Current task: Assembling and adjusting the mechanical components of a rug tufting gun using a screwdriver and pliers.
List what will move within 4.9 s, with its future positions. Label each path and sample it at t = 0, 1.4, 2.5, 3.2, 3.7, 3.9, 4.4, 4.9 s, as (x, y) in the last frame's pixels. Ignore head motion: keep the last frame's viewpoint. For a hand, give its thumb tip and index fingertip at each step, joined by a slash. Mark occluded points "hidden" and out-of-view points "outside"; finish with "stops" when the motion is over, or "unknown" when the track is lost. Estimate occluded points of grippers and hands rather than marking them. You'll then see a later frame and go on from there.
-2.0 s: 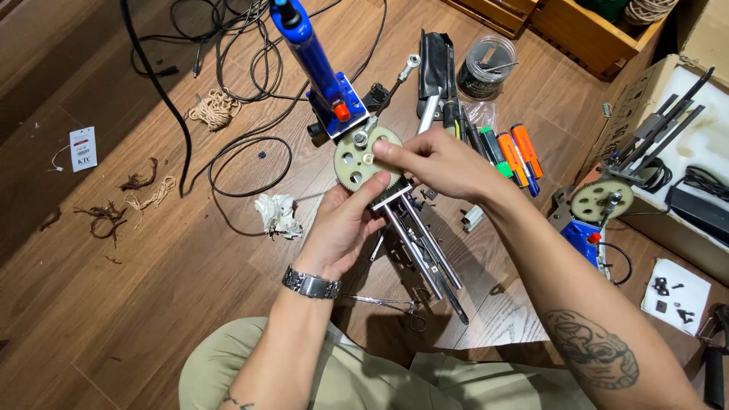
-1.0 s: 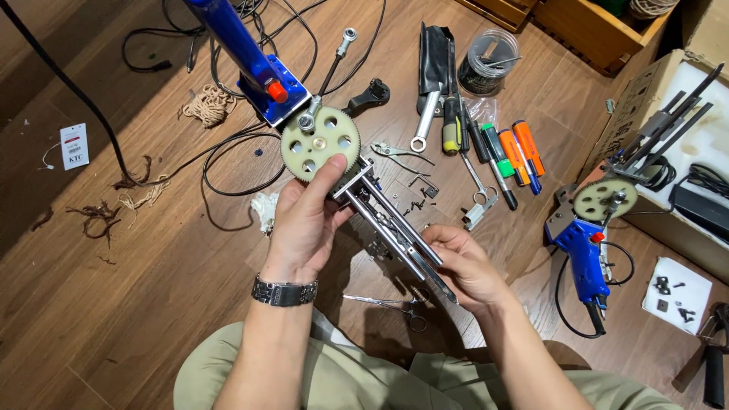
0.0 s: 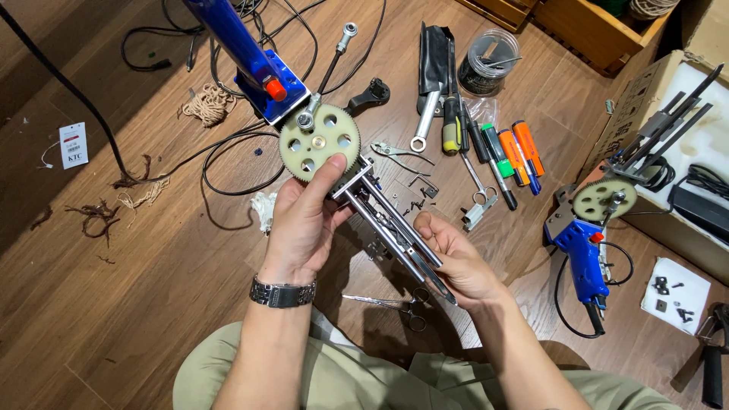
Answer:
right hand: (417, 249)/(427, 231) (420, 250)/(428, 242) (419, 247)/(424, 244) (428, 264)/(440, 242) (420, 256)/(444, 236) (441, 242)/(440, 232) (447, 240)/(445, 239) (451, 237)/(445, 238)

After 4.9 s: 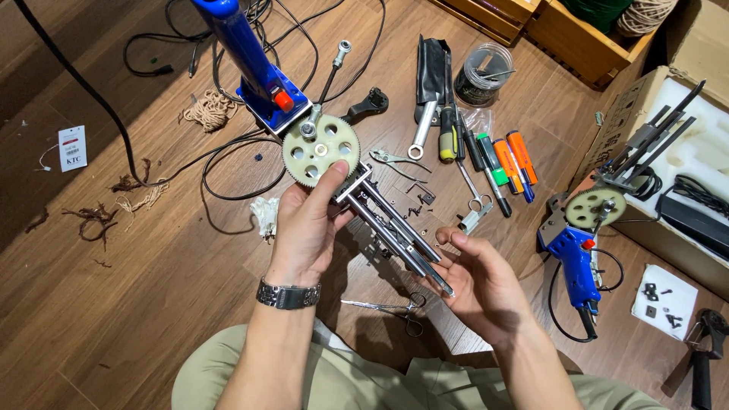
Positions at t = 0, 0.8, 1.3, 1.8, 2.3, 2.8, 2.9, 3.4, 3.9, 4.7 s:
blue tufting gun with large cream gear: (320, 150) (320, 150) (319, 150) (320, 149) (318, 150) (319, 150) (319, 150) (321, 151) (320, 151) (302, 145)
left hand: (342, 168)/(335, 158) (343, 167)/(338, 158) (342, 168)/(337, 158) (342, 168)/(337, 159) (340, 167)/(335, 160) (341, 168)/(335, 160) (341, 168)/(336, 159) (343, 169)/(339, 160) (341, 160)/(342, 161) (323, 156)/(325, 161)
right hand: (451, 239)/(445, 240) (452, 237)/(442, 241) (454, 238)/(445, 240) (456, 241)/(443, 239) (455, 242)/(444, 242) (455, 237)/(440, 240) (454, 237)/(434, 239) (429, 243)/(417, 247) (441, 251)/(437, 238) (455, 252)/(455, 241)

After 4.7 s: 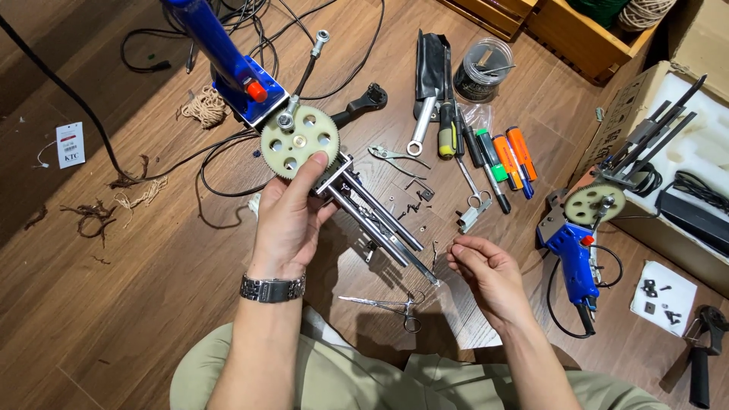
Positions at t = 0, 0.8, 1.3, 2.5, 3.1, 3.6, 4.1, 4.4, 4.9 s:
blue tufting gun with large cream gear: (300, 142) (292, 142) (279, 140) (289, 139) (289, 139) (287, 139) (276, 136) (275, 136) (284, 138)
left hand: (321, 153)/(324, 158) (314, 150)/(318, 157) (304, 147)/(312, 158) (312, 150)/(315, 154) (312, 148)/(314, 153) (311, 148)/(312, 153) (300, 144)/(301, 150) (298, 142)/(301, 149) (306, 143)/(309, 152)
right hand: (455, 249)/(454, 239) (433, 254)/(439, 242) (414, 267)/(414, 261) (419, 248)/(415, 245) (451, 241)/(432, 254) (460, 226)/(457, 213) (464, 225)/(460, 214) (468, 228)/(465, 220) (449, 236)/(450, 224)

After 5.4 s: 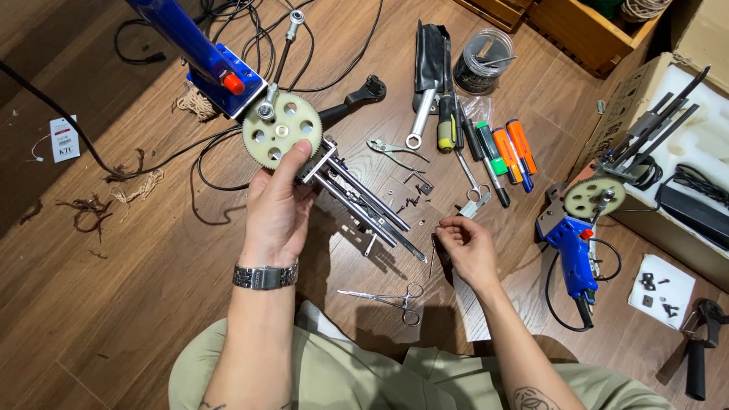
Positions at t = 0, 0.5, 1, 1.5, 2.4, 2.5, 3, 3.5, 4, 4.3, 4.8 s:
blue tufting gun with large cream gear: (282, 132) (282, 132) (313, 145) (329, 165) (330, 178) (331, 178) (328, 179) (327, 180) (336, 175) stops
left hand: (307, 137)/(306, 145) (309, 138)/(308, 146) (329, 154)/(325, 161) (348, 165)/(339, 176) (351, 180)/(344, 184) (352, 179)/(345, 182) (347, 185)/(339, 188) (345, 185)/(334, 189) (355, 182)/(346, 187) stops
right hand: (437, 232)/(441, 223) (425, 241)/(425, 236) (443, 219)/(434, 221) (437, 228)/(431, 225) (417, 244)/(402, 232) (417, 244)/(403, 232) (421, 239)/(409, 226) (419, 239)/(410, 226) (416, 237)/(404, 224) (412, 230)/(401, 219) (407, 230)/(396, 219)

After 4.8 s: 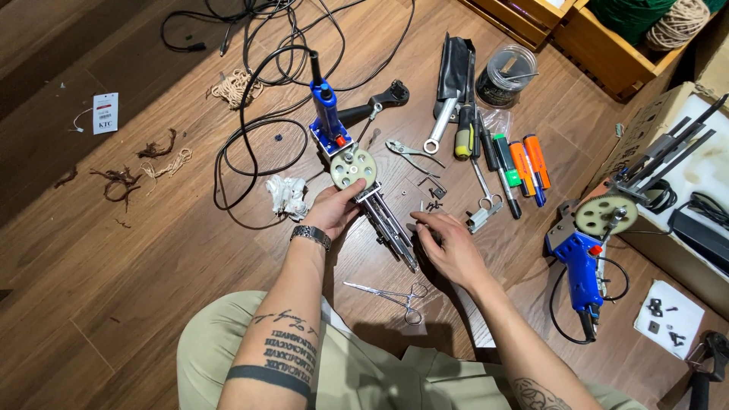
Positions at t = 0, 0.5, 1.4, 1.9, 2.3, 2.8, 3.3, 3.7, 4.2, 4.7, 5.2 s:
left hand: (369, 179)/(360, 184) (366, 181)/(360, 185) (378, 181)/(368, 177) (378, 179)/(372, 175) (375, 177)/(368, 177) (374, 176)/(365, 179) (372, 174)/(366, 179) (371, 175)/(364, 180) stops
right hand: (419, 226)/(409, 216) (414, 221)/(406, 211) (357, 168)/(375, 151) (361, 173)/(378, 149) (374, 161)/(379, 146) (376, 162)/(374, 147) (376, 162)/(377, 152) (411, 198)/(405, 196) (426, 262)/(421, 244) (412, 267)/(410, 249) (410, 265)/(409, 247)

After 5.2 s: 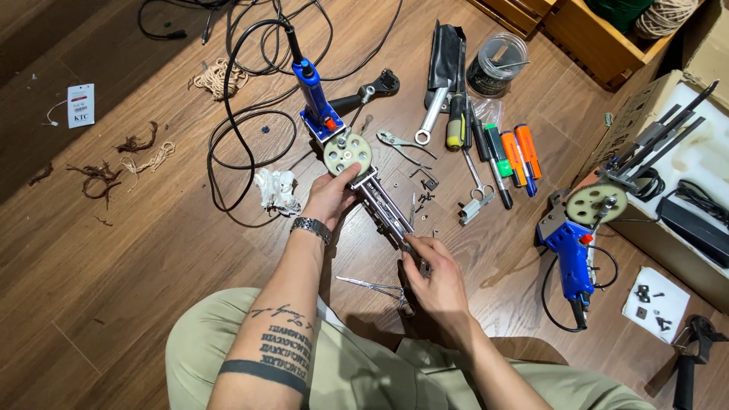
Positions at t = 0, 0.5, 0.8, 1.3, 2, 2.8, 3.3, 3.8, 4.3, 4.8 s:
blue tufting gun with large cream gear: (347, 156) (347, 156) (347, 156) (353, 160) (355, 164) (357, 164) (356, 164) (358, 164) (355, 167) (347, 174)
left hand: (359, 166)/(353, 175) (360, 163)/(353, 174) (361, 160)/(354, 172) (371, 163)/(361, 177) (382, 167)/(363, 183) (401, 189)/(385, 204) (398, 203)/(391, 221) (392, 251)/(389, 234) (396, 249)/(389, 229) (380, 236)/(386, 227)
right hand: (404, 258)/(402, 239) (406, 254)/(403, 238) (413, 251)/(407, 237) (426, 254)/(420, 240) (427, 259)/(419, 245) (428, 260)/(418, 247) stops

